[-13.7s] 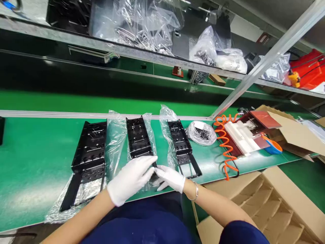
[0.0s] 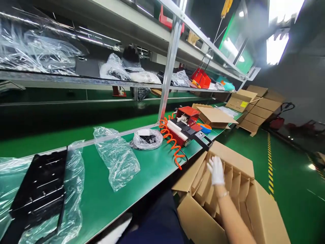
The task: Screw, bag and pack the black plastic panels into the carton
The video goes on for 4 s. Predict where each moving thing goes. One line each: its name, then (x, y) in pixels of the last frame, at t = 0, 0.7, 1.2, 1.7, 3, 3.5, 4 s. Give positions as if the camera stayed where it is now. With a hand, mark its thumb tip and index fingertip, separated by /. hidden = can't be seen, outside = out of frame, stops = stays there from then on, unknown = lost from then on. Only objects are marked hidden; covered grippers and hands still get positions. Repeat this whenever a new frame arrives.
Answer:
black plastic panel: (193, 134) (213, 139) (152, 128) (115, 120) (118, 120) (118, 131) (129, 132)
right hand: (213, 158)/(212, 154) (236, 149)/(238, 147) (176, 110)/(174, 105) (134, 142)/(133, 134) (136, 143)/(131, 133) (139, 159)/(134, 152) (135, 122)/(137, 129)

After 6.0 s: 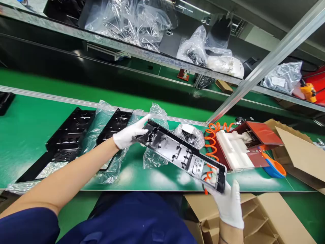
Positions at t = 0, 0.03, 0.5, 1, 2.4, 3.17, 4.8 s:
black plastic panel: (180, 155) (182, 158) (221, 184) hidden (195, 178) (183, 169) hidden
clear plastic bag: (155, 137) (155, 137) (158, 133) (158, 126) (157, 127) (161, 129) hidden
left hand: (151, 131)/(152, 116) (154, 130)/(155, 116) (156, 162)/(154, 159) (156, 144)/(158, 148) (167, 150)/(162, 146) (163, 154)/(158, 160) unknown

